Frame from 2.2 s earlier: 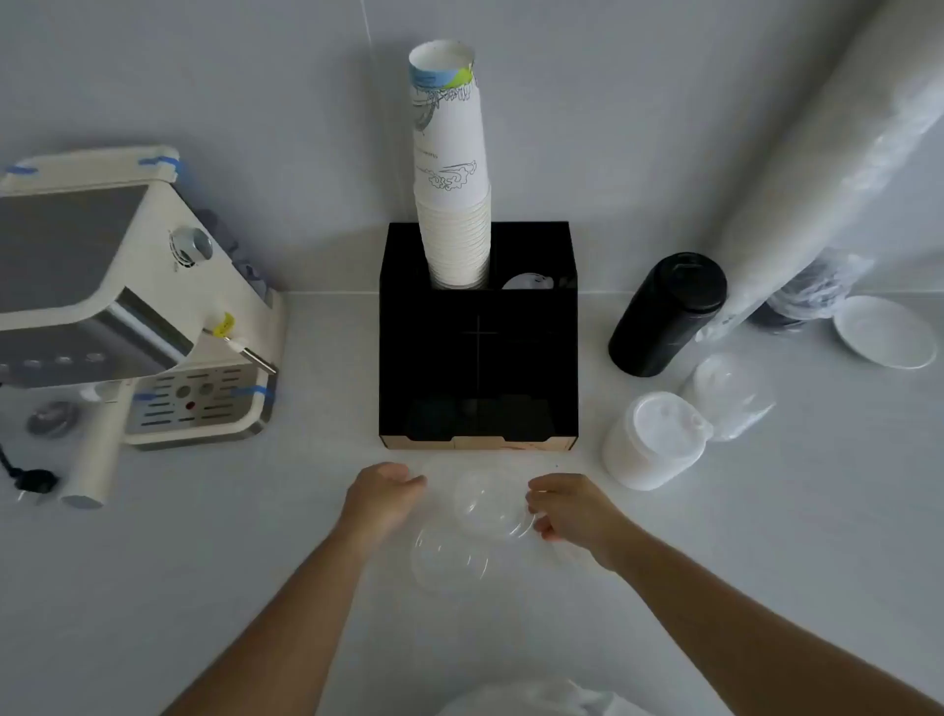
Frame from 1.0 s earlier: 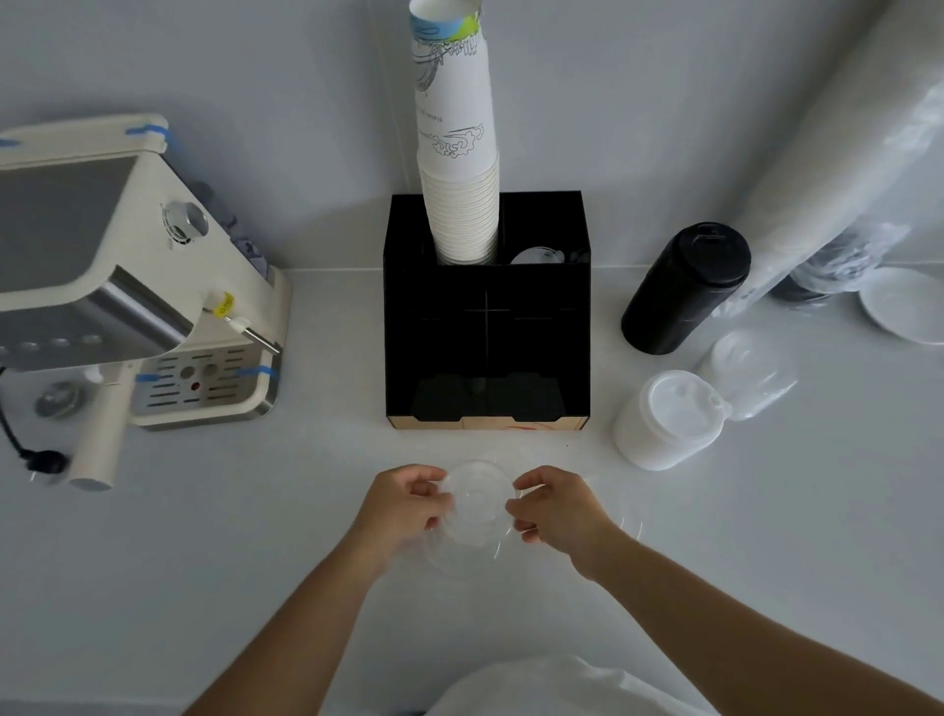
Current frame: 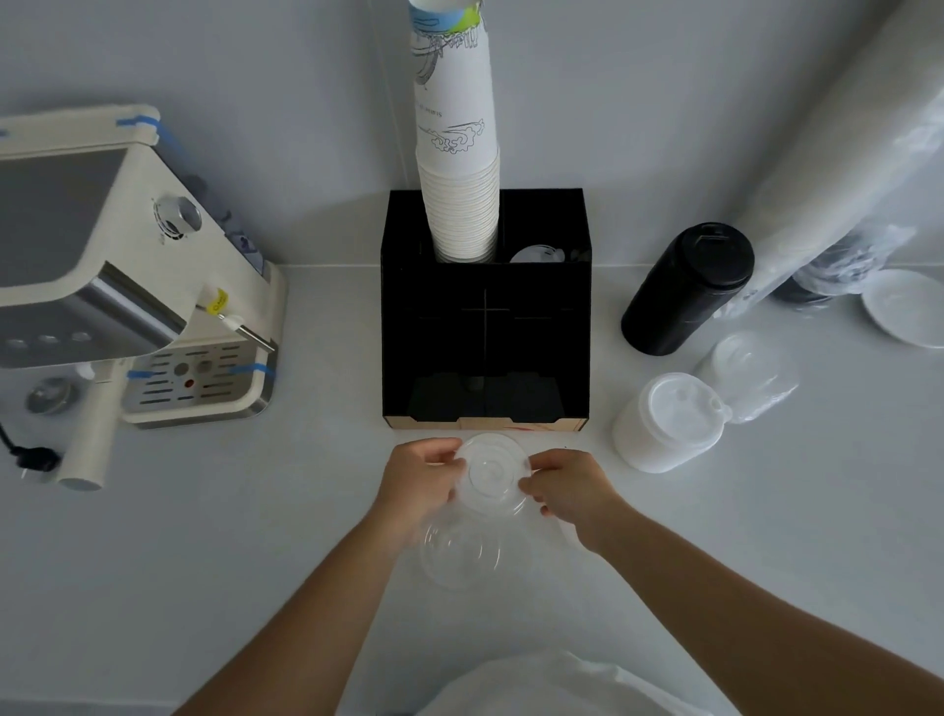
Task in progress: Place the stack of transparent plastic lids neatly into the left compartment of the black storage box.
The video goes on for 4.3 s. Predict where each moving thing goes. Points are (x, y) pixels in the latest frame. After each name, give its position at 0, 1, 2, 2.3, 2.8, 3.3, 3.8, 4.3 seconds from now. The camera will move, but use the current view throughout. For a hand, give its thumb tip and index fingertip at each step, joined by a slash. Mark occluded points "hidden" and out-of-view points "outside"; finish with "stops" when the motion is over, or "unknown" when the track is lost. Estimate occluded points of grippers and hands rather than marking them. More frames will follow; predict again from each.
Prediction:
small stack of clear plastic lids: (491, 474) (459, 545) (557, 536) (594, 521) (602, 517) (601, 517) (584, 520) (524, 489)
left hand: (462, 468)/(466, 448) (421, 548)/(435, 531) (531, 530)/(524, 509) (568, 504)/(558, 486) (582, 497)/(573, 479) (581, 507)/(586, 499) (552, 522)/(547, 496) (485, 504)/(476, 479)
right hand: (524, 487)/(522, 468) (497, 542)/(493, 531) (596, 546)/(595, 528) (632, 537)/(633, 517) (642, 525)/(644, 511) (644, 539)/(639, 536) (622, 534)/(618, 513) (562, 499)/(563, 478)

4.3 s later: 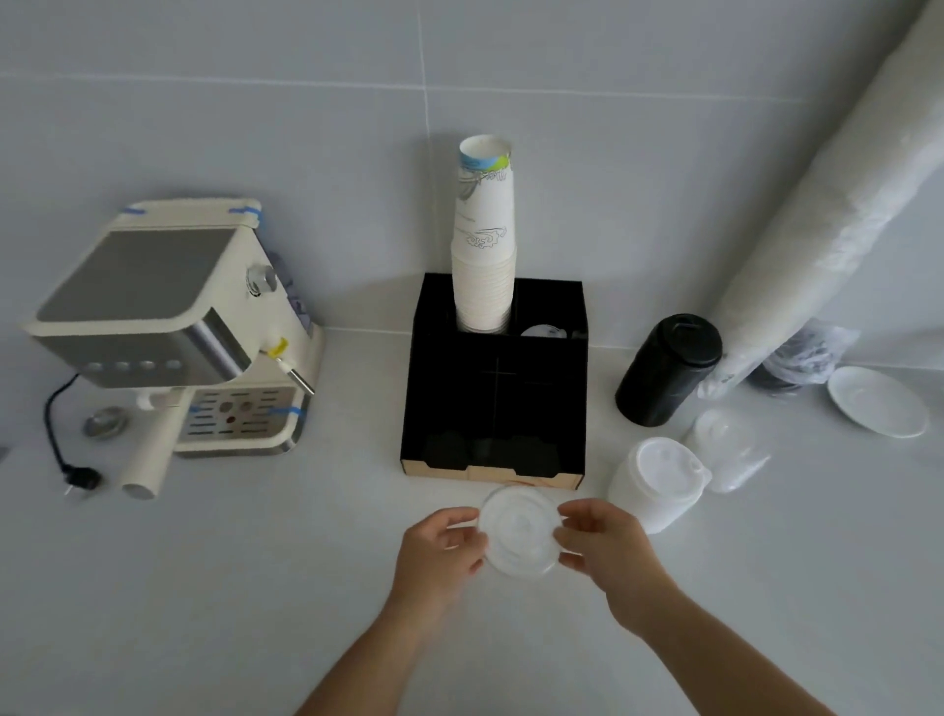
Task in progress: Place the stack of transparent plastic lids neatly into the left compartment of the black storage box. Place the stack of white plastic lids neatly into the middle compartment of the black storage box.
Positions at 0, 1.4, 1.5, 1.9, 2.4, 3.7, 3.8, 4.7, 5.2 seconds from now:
small stack of clear plastic lids: (521, 530) (447, 432) (449, 433) (452, 431) (445, 431) (434, 429) stops
left hand: (486, 538)/(479, 514) (408, 405)/(423, 422) (407, 399)/(426, 415) (408, 379)/(425, 400) (401, 383)/(421, 410) (507, 460)/(527, 468) (529, 463)/(548, 474) (667, 447)/(670, 454) (658, 471)/(661, 483)
right hand: (555, 538)/(556, 519) (463, 396)/(459, 406) (453, 394)/(458, 408) (440, 376)/(456, 388) (441, 374)/(455, 386) (745, 506)/(716, 509) (763, 517)/(737, 521) (697, 495)/(683, 517) (691, 477)/(675, 475)

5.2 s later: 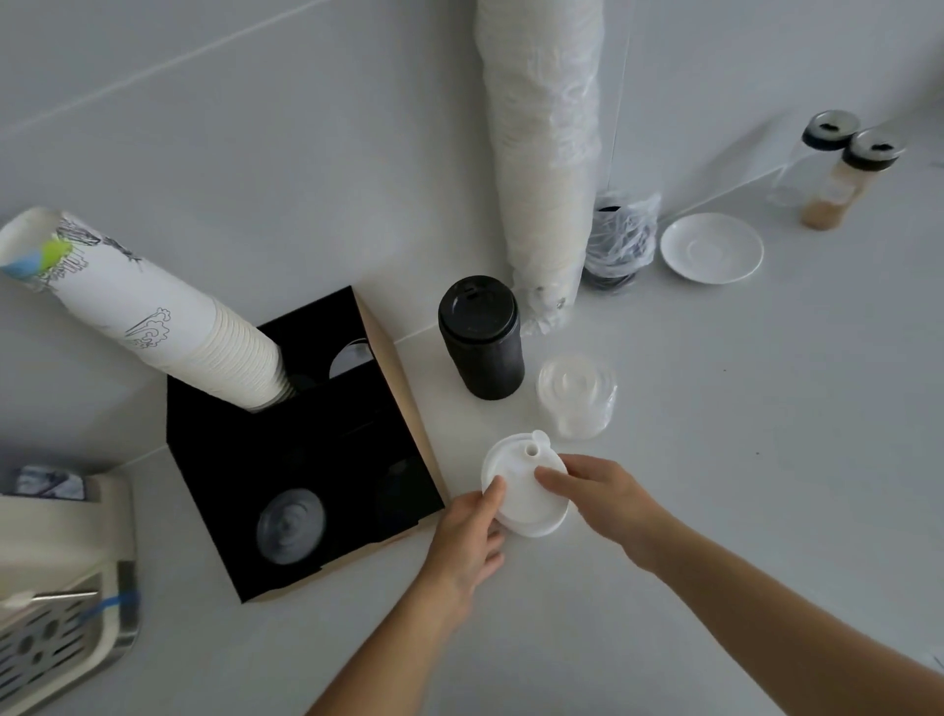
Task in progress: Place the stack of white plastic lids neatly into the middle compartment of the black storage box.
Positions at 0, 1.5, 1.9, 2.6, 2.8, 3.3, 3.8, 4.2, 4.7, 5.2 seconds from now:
stack of white plastic lids: (525, 483) (435, 493) (338, 449) (224, 327) (228, 319) (285, 316) (301, 318) (303, 320) (317, 331) (321, 334)
left hand: (505, 481)/(514, 490) (411, 517)/(424, 495) (263, 491)/(299, 451) (197, 353)/(209, 342) (198, 333)/(220, 332) (254, 316)/(281, 326) (255, 313)/(285, 315) (280, 302)/(294, 318) (293, 338)/(304, 338) (325, 363)/(294, 335)
right hand: (540, 470)/(529, 469) (452, 480)/(463, 458) (374, 411)/(376, 406) (227, 286)/(276, 269) (245, 241)/(280, 208) (283, 279)/(289, 263) (304, 289)/(306, 275) (302, 292)/(310, 279) (315, 313)/(325, 292) (335, 324)/(335, 293)

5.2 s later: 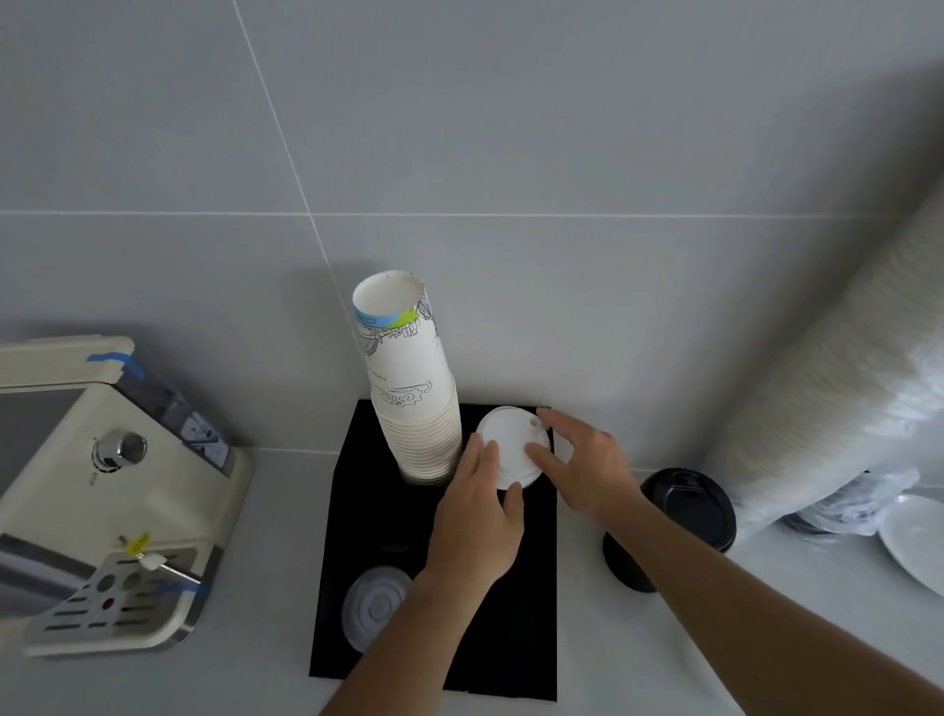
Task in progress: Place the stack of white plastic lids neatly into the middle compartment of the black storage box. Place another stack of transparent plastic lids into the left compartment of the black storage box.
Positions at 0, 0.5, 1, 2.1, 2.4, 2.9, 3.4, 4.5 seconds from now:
left hand: (513, 482)/(492, 436) (492, 466)/(488, 438) (489, 472)/(488, 438) (379, 703)/(409, 671) outside outside (696, 671)/(690, 667) (740, 649)/(738, 647)
right hand: (533, 445)/(539, 412) (520, 450)/(526, 415) (526, 451)/(530, 415) (747, 691)/(690, 668) outside outside (906, 695)/(867, 683) (784, 651)/(772, 642)

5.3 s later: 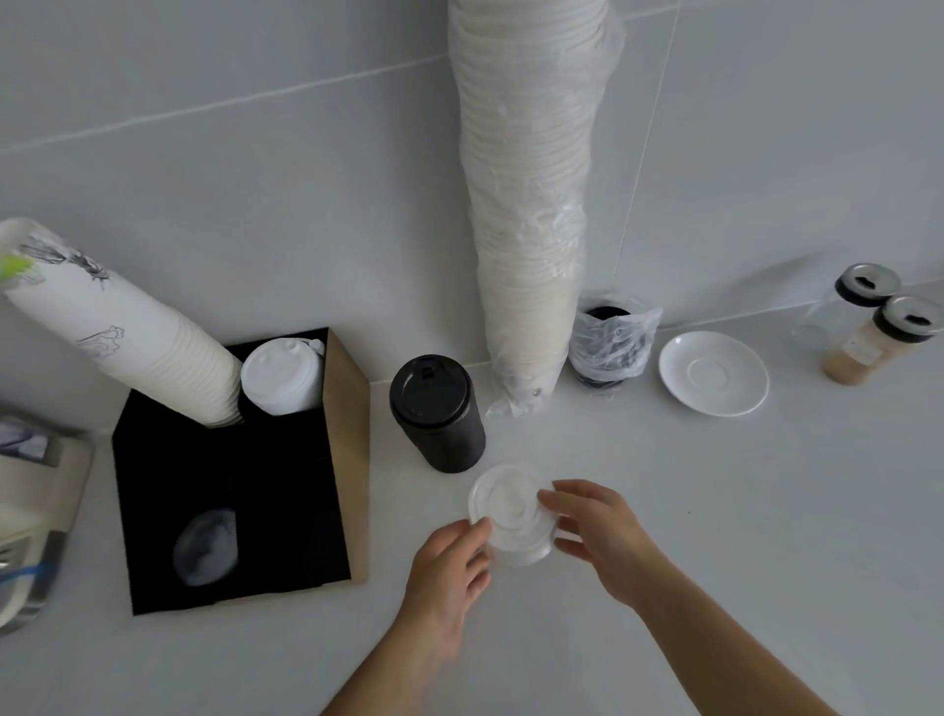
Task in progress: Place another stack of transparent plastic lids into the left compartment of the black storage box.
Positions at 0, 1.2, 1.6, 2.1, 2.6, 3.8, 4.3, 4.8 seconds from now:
taller stack of clear plastic lids: (512, 512) (296, 600) (214, 609) (157, 608) (173, 544) (196, 536) (178, 542) (178, 543)
left hand: (492, 523)/(493, 525) (224, 657)/(231, 635) (140, 685)/(155, 646) (53, 696)/(113, 626) (117, 595)/(137, 564) (145, 577)/(163, 565) (132, 575)/(108, 589) (51, 620)/(83, 590)
right hand: (536, 496)/(540, 489) (311, 597)/(327, 573) (206, 605)/(221, 582) (151, 597)/(156, 580) (163, 532)/(151, 519) (174, 526)/(193, 490) (161, 533)/(192, 502) (110, 544)/(139, 517)

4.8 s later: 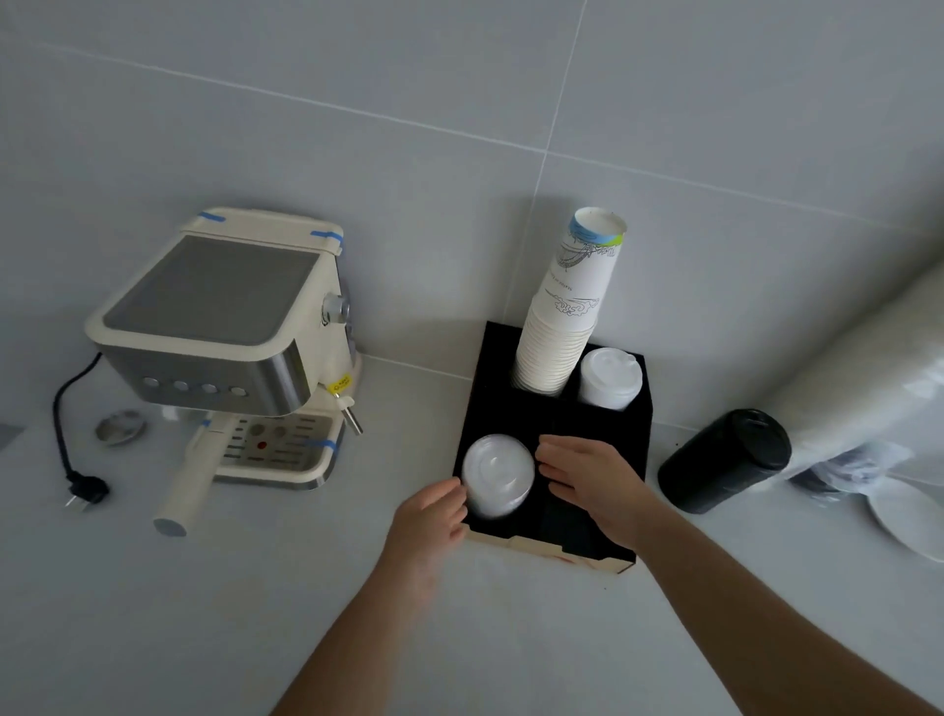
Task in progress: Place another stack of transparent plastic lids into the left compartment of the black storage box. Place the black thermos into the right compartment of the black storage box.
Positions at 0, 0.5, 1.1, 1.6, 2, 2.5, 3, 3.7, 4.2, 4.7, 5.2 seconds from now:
black thermos: (723, 461) (723, 461) (723, 461) (723, 461) (723, 461) (726, 461) (714, 458) (713, 464) (718, 473) (730, 492) (754, 504)
left hand: (463, 492)/(463, 480) (468, 480)/(486, 477) (602, 492)/(614, 488) (698, 488)/(702, 486) (742, 459)/(713, 453) (757, 431)/(760, 438) (741, 430)/(746, 437) (725, 423)/(710, 439) (691, 435)/(673, 475) (705, 467)/(700, 498) (723, 496)/(703, 523)
right hand: (539, 452)/(534, 442) (627, 459)/(598, 453) (841, 498)/(792, 489) (910, 522)/(863, 512) (849, 478)/(820, 472) (776, 435)/(770, 428) (762, 429)/(745, 426) (755, 445)/(744, 431) (788, 461)/(763, 441) (811, 478)/(778, 454) (871, 500)/(822, 466)

